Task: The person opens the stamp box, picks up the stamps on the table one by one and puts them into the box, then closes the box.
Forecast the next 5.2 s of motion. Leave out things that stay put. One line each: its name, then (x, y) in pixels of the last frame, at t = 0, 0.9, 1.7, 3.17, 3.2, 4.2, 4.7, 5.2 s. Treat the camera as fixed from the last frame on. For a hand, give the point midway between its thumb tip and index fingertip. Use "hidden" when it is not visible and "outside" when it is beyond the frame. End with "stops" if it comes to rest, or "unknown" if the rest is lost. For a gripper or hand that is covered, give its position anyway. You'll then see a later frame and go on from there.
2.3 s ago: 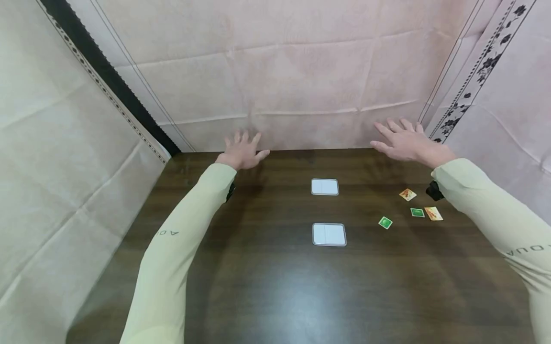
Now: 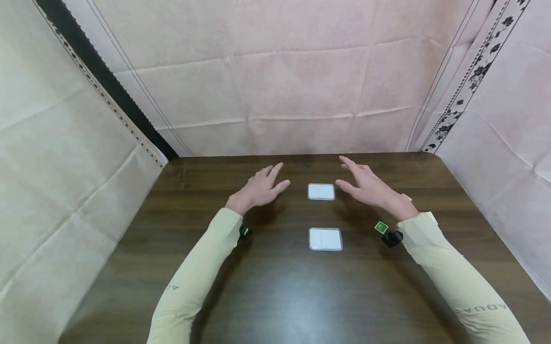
left hand: (284, 171) (298, 192) (308, 208) (311, 235) (311, 236) unknown
right hand: (337, 170) (328, 184) (327, 202) (320, 237) (320, 237) stops

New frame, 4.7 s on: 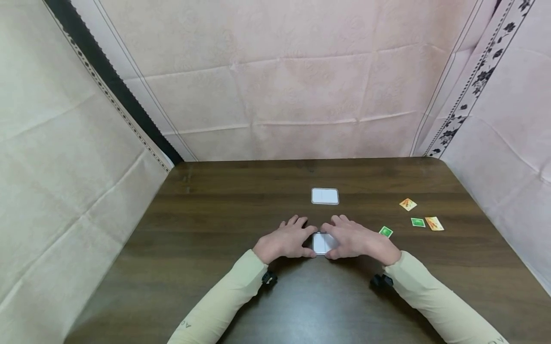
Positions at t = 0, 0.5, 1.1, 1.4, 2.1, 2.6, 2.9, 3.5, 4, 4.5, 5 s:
clear plastic box lid: (328, 243) (328, 242) (329, 242) (329, 240) (332, 237) (333, 233) (333, 230) (333, 225) (330, 221) stops
right hand: (322, 245) (322, 244) (324, 244) (327, 244) (329, 240) (329, 235) (328, 232) (328, 226) (326, 221) stops

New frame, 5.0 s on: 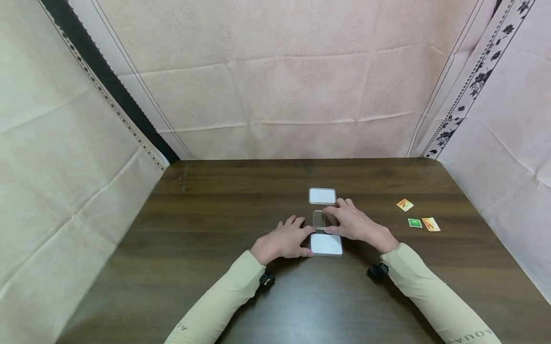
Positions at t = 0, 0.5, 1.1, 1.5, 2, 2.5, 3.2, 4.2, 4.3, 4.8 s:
left hand: (313, 242) (313, 242) (313, 242) (313, 243) (314, 243) (315, 241) (316, 230) (317, 215) (316, 212) (314, 201)
right hand: (322, 222) (321, 224) (322, 225) (321, 225) (324, 221) (326, 216) (325, 214) (327, 200) stops

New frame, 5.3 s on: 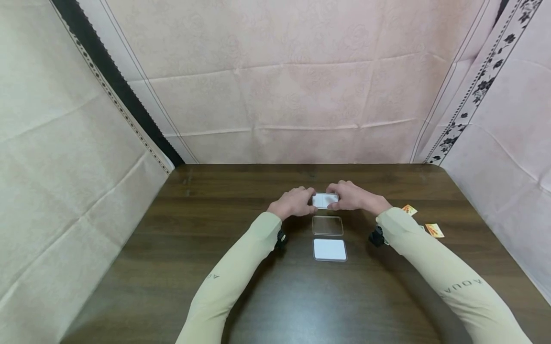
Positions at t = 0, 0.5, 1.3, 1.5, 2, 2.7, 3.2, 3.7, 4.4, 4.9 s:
clear plastic box lid: (325, 201) (325, 200) (325, 200) (325, 200) (325, 200) (325, 200) (325, 200) (326, 197) (328, 189) (326, 184)
right hand: (326, 201) (326, 199) (323, 200) (323, 200) (322, 201) (320, 201) (321, 200) (324, 198) (325, 189) (323, 184)

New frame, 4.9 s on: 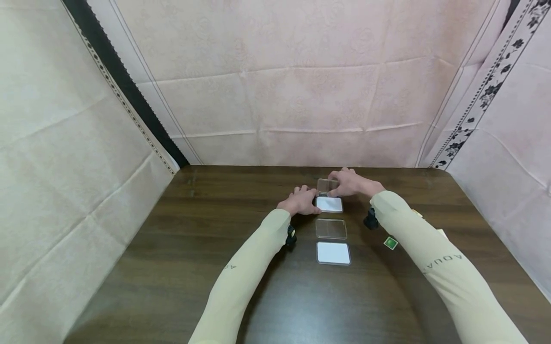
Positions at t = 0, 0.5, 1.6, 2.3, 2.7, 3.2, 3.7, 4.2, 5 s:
right hand: (326, 187) (325, 184) (324, 187) (324, 187) (326, 187) (329, 186) (337, 185) (345, 189) (348, 199)

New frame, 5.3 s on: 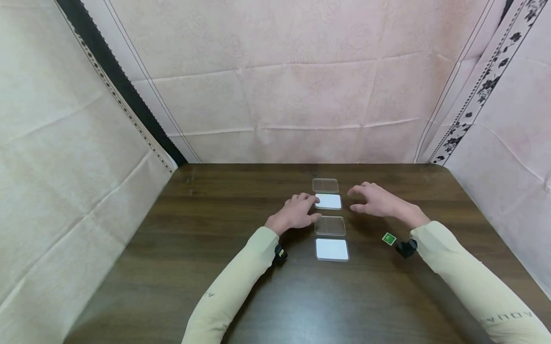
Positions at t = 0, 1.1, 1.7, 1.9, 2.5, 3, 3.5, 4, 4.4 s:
left hand: (318, 208) (320, 224) (321, 232) (322, 234) (323, 242) (321, 245) stops
right hand: (348, 201) (360, 217) (371, 223) (373, 224) (381, 234) (384, 236) stops

